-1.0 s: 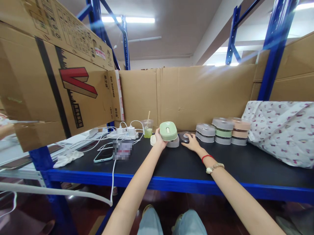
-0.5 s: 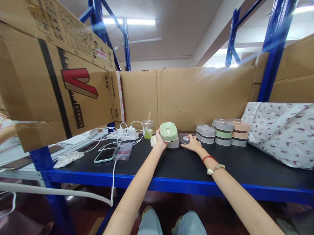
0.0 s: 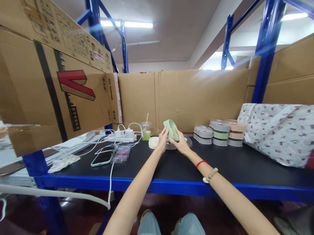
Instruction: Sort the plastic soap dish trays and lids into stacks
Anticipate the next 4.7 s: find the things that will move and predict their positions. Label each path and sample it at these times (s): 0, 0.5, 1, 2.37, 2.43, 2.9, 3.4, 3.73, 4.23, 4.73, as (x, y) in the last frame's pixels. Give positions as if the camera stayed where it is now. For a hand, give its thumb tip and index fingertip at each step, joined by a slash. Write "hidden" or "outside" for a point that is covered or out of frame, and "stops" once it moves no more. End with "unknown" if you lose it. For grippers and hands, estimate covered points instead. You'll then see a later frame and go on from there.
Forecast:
green soap dish tray: (172, 130) (175, 128) (173, 129) (175, 136) (176, 135) (175, 138) stops
cream soap dish base: (169, 139) (169, 136) (168, 133) (160, 140) (159, 140) (161, 141) (162, 141) (164, 143) (155, 141) (155, 141)
right hand: (169, 139)/(173, 128) (170, 138)/(173, 129) (168, 140)/(172, 130) (172, 139)/(174, 138) (173, 138)/(176, 137) (172, 141)/(176, 141) (175, 139)/(176, 140) (190, 137)/(188, 134) (188, 141)/(188, 139) (197, 134)/(202, 133)

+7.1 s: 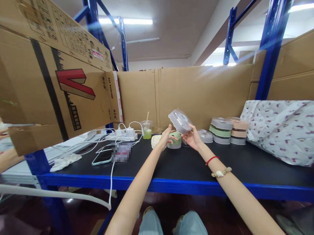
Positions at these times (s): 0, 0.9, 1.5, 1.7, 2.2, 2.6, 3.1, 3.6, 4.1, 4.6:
grey soap dish tray: (180, 123) (169, 127) (165, 126) (165, 126) (166, 127) (167, 127) (172, 126) (171, 126) (176, 123) (181, 126)
clear plastic lid: (182, 119) (172, 123) (183, 124) (188, 127) (188, 138) (188, 138) (193, 137) stops
cream soap dish base: hidden hidden hidden hidden hidden hidden (170, 135) (169, 134) (168, 127) (152, 129)
left hand: (173, 123)/(176, 128) (168, 124)/(172, 126) (162, 120)/(167, 128) (161, 120)/(167, 128) (162, 120)/(169, 127) (163, 120)/(169, 128) (173, 124)/(173, 128) (170, 123)/(172, 129) (164, 122)/(173, 127) (161, 133)/(159, 131)
right hand: (188, 126)/(182, 128) (174, 133)/(175, 125) (179, 128)/(181, 125) (182, 131)/(190, 127) (183, 138)/(187, 134) (181, 141)/(187, 136) (172, 135)/(172, 128) (171, 136)/(170, 129) (176, 130)/(174, 128) (176, 134)/(180, 129)

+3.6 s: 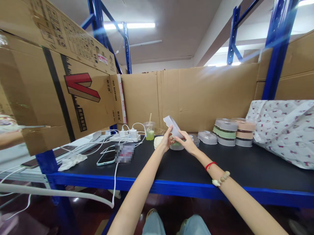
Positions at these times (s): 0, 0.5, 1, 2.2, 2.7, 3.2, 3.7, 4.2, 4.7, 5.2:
grey soap dish tray: (174, 127) (180, 124) (185, 127) (177, 135) stops
cream soap dish base: (171, 135) (171, 128) (155, 131) (163, 139) (166, 138) (158, 139) stops
grey soap dish tray: (208, 140) (208, 140) (208, 140) (208, 140) (208, 140) (208, 140) (207, 141) (207, 141) (202, 123) (176, 130)
clear plastic lid: (208, 134) (208, 134) (208, 134) (208, 134) (208, 134) (208, 134) (206, 137) (206, 136) (203, 120) (177, 127)
left hand: (172, 124)/(175, 130) (167, 123)/(175, 129) (164, 134)/(162, 132) (158, 140)/(160, 141) (160, 136)/(161, 134) (159, 136)/(161, 135) (159, 136)/(160, 135) (159, 136)/(161, 135) (165, 128)/(166, 130) (176, 131)/(176, 133)
right hand: (173, 137)/(172, 130) (179, 132)/(176, 129) (179, 135)/(183, 130) (178, 140)/(180, 135) (188, 135)/(188, 132) (202, 136)/(201, 133) (202, 138)/(207, 133) (201, 143)/(207, 136) (195, 127)/(205, 120) (175, 138)/(179, 126)

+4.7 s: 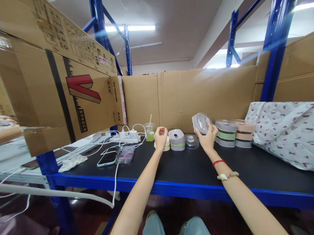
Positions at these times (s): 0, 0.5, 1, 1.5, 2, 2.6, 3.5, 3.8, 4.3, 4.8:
grey soap dish tray: (202, 125) (176, 131) (176, 132) (175, 133) (169, 130) (169, 130) (177, 128) stops
clear plastic lid: (203, 121) (177, 128) (177, 129) (178, 130) (192, 128) (191, 138) (196, 139) stops
left hand: (165, 129)/(166, 131) (176, 132)/(176, 134) (177, 131)/(175, 133) (176, 127)/(174, 131) (162, 125)/(168, 126) (162, 123)/(168, 126) (176, 127)/(175, 128) (175, 127)/(175, 129) stops
right hand: (195, 128)/(204, 122) (175, 139)/(179, 127) (176, 139)/(180, 126) (179, 136)/(180, 127) (186, 132)/(193, 128) (186, 136)/(190, 134) (177, 136)/(177, 129) (178, 135)/(176, 129) (177, 135)/(175, 130) (183, 131)/(178, 128)

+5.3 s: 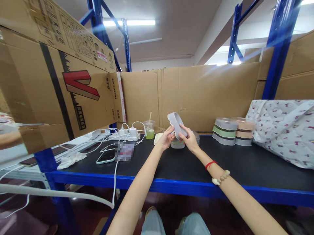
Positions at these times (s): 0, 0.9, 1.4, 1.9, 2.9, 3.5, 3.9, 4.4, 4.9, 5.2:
grey soap dish tray: (178, 125) (181, 124) (198, 123) (187, 121) (178, 130) stops
cream soap dish base: hidden (166, 122) (166, 122) (165, 123) (167, 122) (179, 126) (179, 123) (168, 122) (156, 123) (164, 134)
left hand: (176, 127)/(175, 127) (163, 123)/(166, 122) (161, 122)/(163, 123) (156, 123)/(161, 121) (163, 122)/(165, 124) (182, 131)/(181, 129) (182, 131)/(179, 126) (174, 128)/(168, 131) (158, 122)/(154, 124) (161, 129)/(158, 133)
right hand: (178, 133)/(177, 125) (177, 133)/(182, 126) (189, 129)/(197, 126) (181, 130)/(186, 126) (183, 129)/(184, 124) (175, 136)/(178, 122) (174, 135)/(179, 123) (179, 132)/(183, 120) (184, 130)/(181, 127) (190, 129)/(188, 126)

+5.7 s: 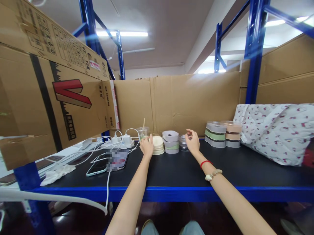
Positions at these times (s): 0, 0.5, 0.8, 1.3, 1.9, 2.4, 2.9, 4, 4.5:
grey soap dish tray: (216, 129) (216, 129) (216, 128) (219, 132) (194, 123) (171, 131) (167, 130) (167, 128) (171, 129)
clear plastic lid: (216, 124) (216, 124) (216, 124) (219, 127) (196, 119) (172, 128) (178, 124) (181, 138) (181, 138)
left hand: (151, 135)/(153, 139) (150, 137)/(152, 135) (151, 137)/(151, 136) (151, 137)/(152, 136) (177, 137)/(173, 131) (174, 134)/(173, 133) (168, 131)/(170, 133) (169, 130)/(171, 132) (174, 134)/(172, 131)
right hand: (186, 135)/(186, 131) (215, 132)/(214, 133) (219, 132)/(216, 131) (217, 131)/(221, 136) (200, 124)/(197, 124) (177, 129)/(172, 132) (181, 130)/(178, 130) (183, 131)/(181, 128) (173, 136)/(171, 133)

